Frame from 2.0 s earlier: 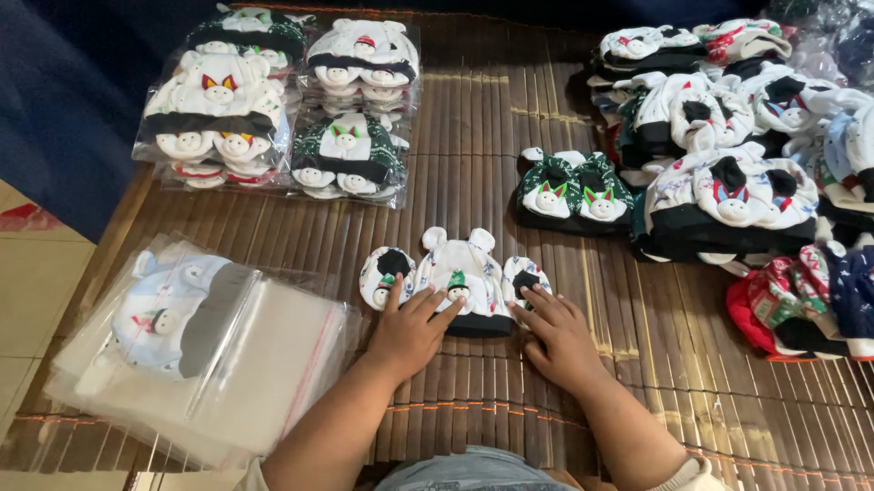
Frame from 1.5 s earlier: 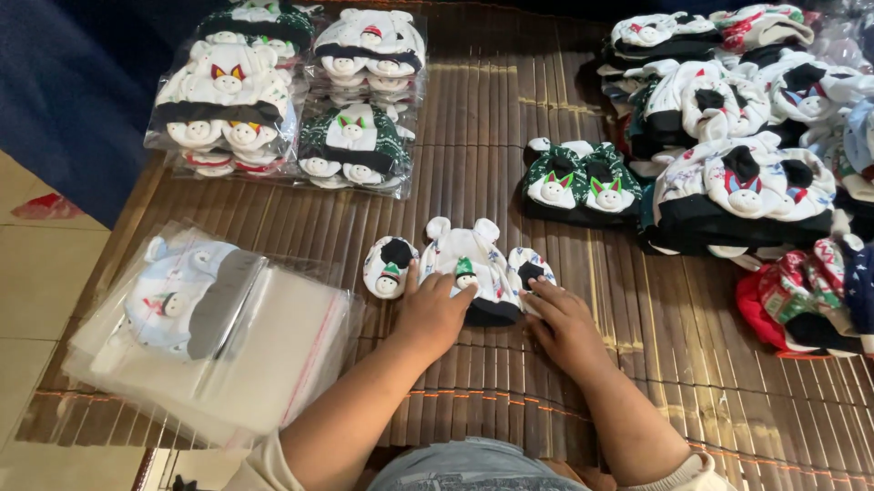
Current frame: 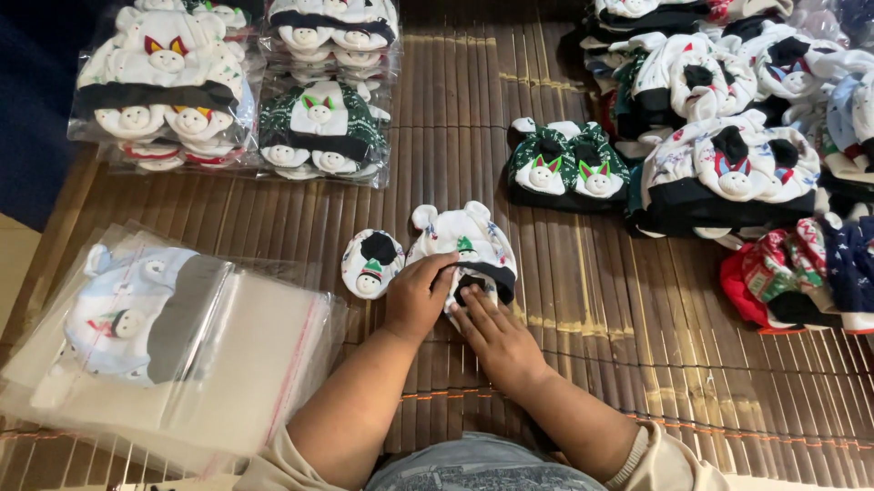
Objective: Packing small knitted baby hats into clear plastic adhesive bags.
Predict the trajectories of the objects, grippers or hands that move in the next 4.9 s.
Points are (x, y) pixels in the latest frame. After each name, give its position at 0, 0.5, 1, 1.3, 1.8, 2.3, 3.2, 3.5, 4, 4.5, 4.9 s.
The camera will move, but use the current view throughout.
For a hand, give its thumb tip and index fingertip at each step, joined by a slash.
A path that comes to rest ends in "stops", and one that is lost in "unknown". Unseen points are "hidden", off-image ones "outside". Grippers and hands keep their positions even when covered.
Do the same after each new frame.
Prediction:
white baby bootie with snowman face: (471, 291) (477, 294) (482, 298) (486, 300) (491, 291) (491, 291) (491, 291) hidden hidden hidden (481, 295)
white baby bootie with snowman face: (371, 263) (371, 263) (371, 263) (371, 263) (356, 256) (357, 250) (442, 274) (436, 289) (434, 289) (438, 295) (442, 298)
left hand: (450, 268)/(457, 259) (466, 271)/(472, 264) (468, 276)/(471, 268) (468, 292)/(480, 264) (467, 283)/(483, 256) (465, 282)/(483, 257) (427, 262)/(428, 253) (428, 254)/(425, 248) (424, 273)/(428, 258) (423, 281)/(431, 275) (427, 286)/(434, 278)
right hand: (469, 324)/(448, 302) (493, 306)/(484, 286) (488, 319)/(482, 287) (488, 306)/(476, 284) (357, 315)/(349, 253) (366, 281)/(360, 241) (452, 306)/(435, 281) (450, 303)/(434, 277) (446, 303)/(434, 278) (439, 314)/(434, 291) (491, 302)/(477, 286)

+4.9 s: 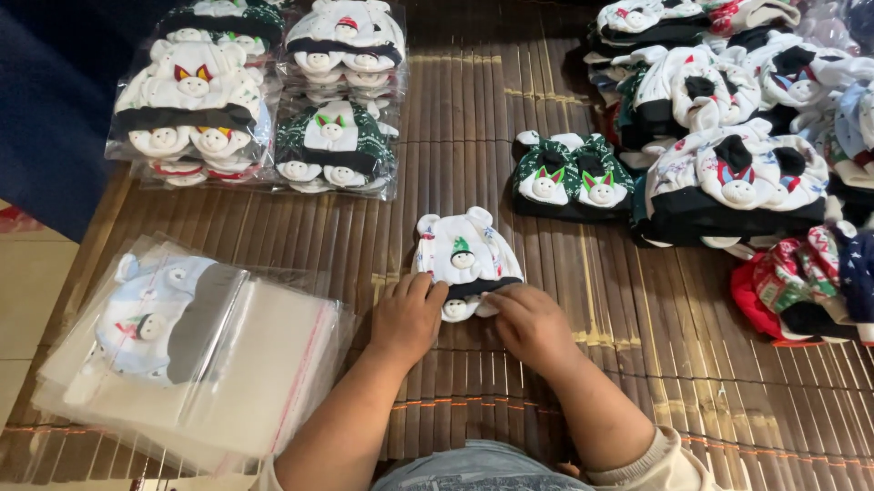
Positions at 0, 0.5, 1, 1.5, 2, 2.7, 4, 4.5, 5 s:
clear plastic adhesive bag: (210, 331) (210, 331) (210, 331) (210, 331) (210, 331) (210, 331) (215, 364) (212, 375) (236, 362)
left hand: (437, 296)/(443, 289) (440, 296)/(439, 286) (433, 302)/(425, 274) (433, 287)/(443, 283) (469, 308)/(460, 262) (262, 304)/(214, 268) (216, 392)/(208, 394) (237, 386)/(227, 401) (196, 379)/(235, 336)
right hand: (498, 312)/(484, 296) (517, 300)/(510, 291) (507, 296)/(510, 275) (510, 304)/(505, 288) (473, 312)/(466, 271) (462, 315)/(456, 274) (453, 318)/(452, 277) (298, 367)/(279, 318) (322, 325)/(301, 329)

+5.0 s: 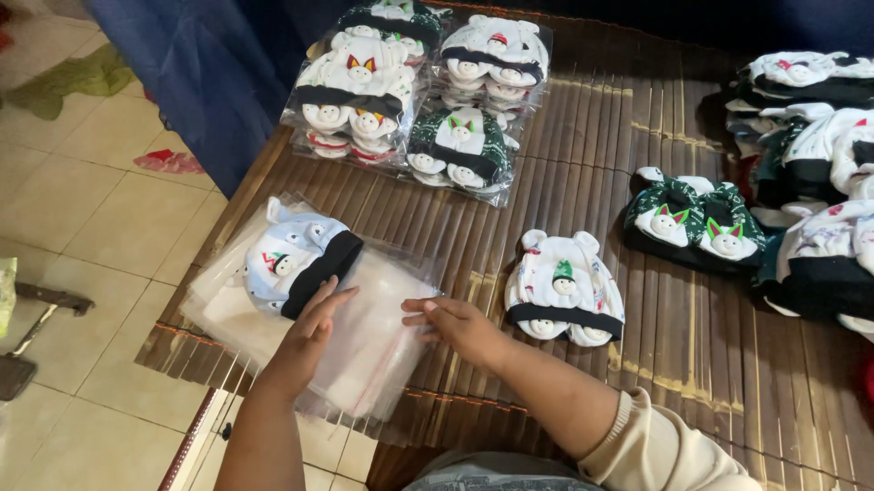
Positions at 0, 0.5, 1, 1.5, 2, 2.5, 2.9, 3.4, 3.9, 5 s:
white baby hat with ears, black brim and snowman: (564, 282) (564, 282) (564, 282) (569, 274) (603, 290) (636, 303) (635, 304) (629, 293) stops
white baby bootie with snowman face: (589, 334) (589, 334) (590, 329) (590, 325) (637, 335) (671, 354) hidden hidden hidden hidden
white baby bootie with snowman face: (542, 327) (542, 324) (541, 321) (541, 318) (588, 339) (625, 357) (626, 359) hidden hidden hidden
clear plastic adhesive bag: (348, 316) (430, 316) (486, 308) (487, 305) (491, 319) (505, 297) (498, 287) (498, 287) (503, 284) (511, 272)
left hand: (331, 317)/(356, 293) (389, 301)/(373, 281) (445, 299)/(428, 266) (495, 328)/(478, 288) (524, 322)/(490, 285) (563, 315)/(569, 287) (599, 343)/(625, 317) (601, 351)/(608, 338) (597, 349)/(604, 313) (533, 341)/(531, 336)
right hand: (431, 301)/(410, 301) (527, 318)/(505, 317) (567, 330)/(549, 314) (601, 301)/(627, 308) (648, 306)/(669, 298) (657, 313)/(699, 317) (650, 320)/(699, 318) (643, 334)/(640, 303) (617, 358)/(610, 330) (650, 355)/(641, 326)

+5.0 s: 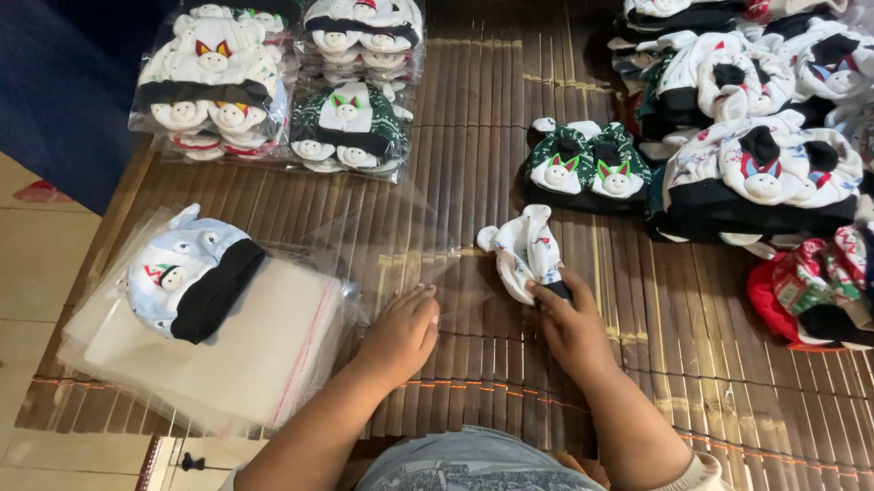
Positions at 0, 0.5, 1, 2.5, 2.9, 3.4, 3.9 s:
white baby hat with ears, black brim and snowman: (527, 256) (566, 282) (512, 338) (525, 300) (495, 303) (497, 306) (491, 285)
clear plastic adhesive bag: (399, 256) (425, 245) (417, 239) (412, 249) (430, 260) (424, 272) (454, 258)
left hand: (433, 322)/(430, 317) (446, 300)/(448, 300) (449, 292)/(449, 288) (460, 304)/(453, 300) (476, 309)/(469, 305) (485, 315)/(501, 279) (528, 335)/(549, 297)
right hand: (546, 313)/(532, 287) (609, 340)/(594, 314) (578, 366)/(541, 349) (559, 325)/(558, 297) (521, 351)/(511, 327) (526, 359)/(540, 304) (541, 343)/(554, 307)

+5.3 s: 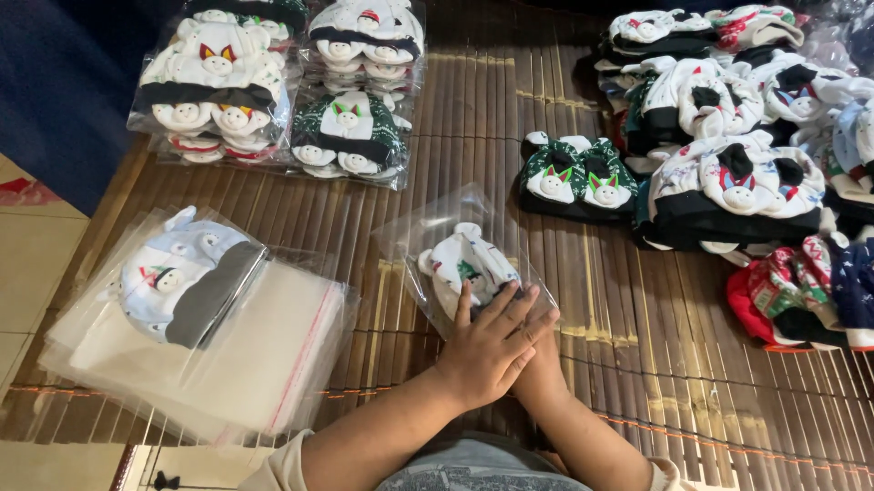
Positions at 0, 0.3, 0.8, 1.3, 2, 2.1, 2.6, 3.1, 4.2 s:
white baby hat with ears, black brim and snowman: (471, 273) (469, 274) (474, 277) (460, 257) (448, 247) (447, 246) (450, 241) (451, 239) (480, 257)
white baby bootie with snowman face: hidden hidden hidden hidden hidden hidden (491, 268) (489, 266) (506, 306)
white baby bootie with snowman face: hidden hidden hidden hidden (449, 292) (448, 291) (448, 288) (447, 284) (469, 305)
clear plastic adhesive bag: (466, 270) (467, 272) (471, 276) (467, 275) (461, 273) (461, 273) (465, 270) (465, 269) (481, 300)
left hand: (532, 349)/(553, 311) (530, 348)/(552, 313) (534, 356)/(558, 322) (535, 360)/(559, 330) (532, 363)/(555, 332) (532, 362)/(554, 333) (499, 359)/(510, 306) (414, 294)/(384, 260) (479, 262)/(477, 218)
right hand: (509, 335)/(524, 298) (508, 358)/(509, 323) (507, 370)/(515, 322) (479, 325)/(466, 287) (450, 311)/(436, 287) (438, 320)/(437, 281) (526, 391)/(508, 370) (529, 268)/(531, 271) (488, 256)/(485, 221)

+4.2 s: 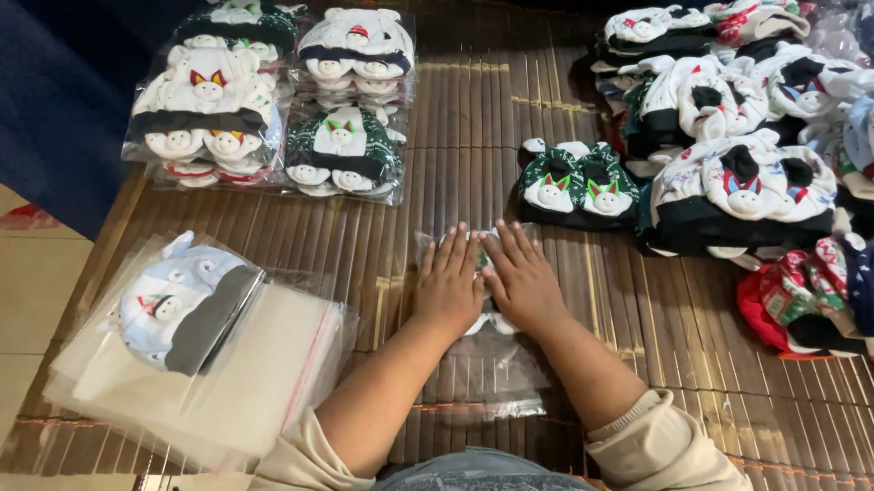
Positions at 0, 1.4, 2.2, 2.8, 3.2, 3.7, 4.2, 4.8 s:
white baby bootie with snowman face: (474, 325) (474, 325) (474, 325) (474, 325) (474, 325) (456, 332) (458, 330) (462, 323)
left hand: (479, 278)/(475, 233) (477, 283)/(459, 234) (480, 277)/(455, 233) (451, 259)/(445, 224) (416, 312)/(405, 327) (414, 343)/(409, 347) (418, 342)/(413, 343) (416, 331)/(420, 330)
right hand: (487, 272)/(482, 236) (484, 271)/(489, 237) (487, 265)/(491, 232) (528, 243)/(524, 218) (570, 296)/(571, 299) (550, 333)/(549, 332) (553, 339)/(550, 335) (562, 332)/(560, 326)

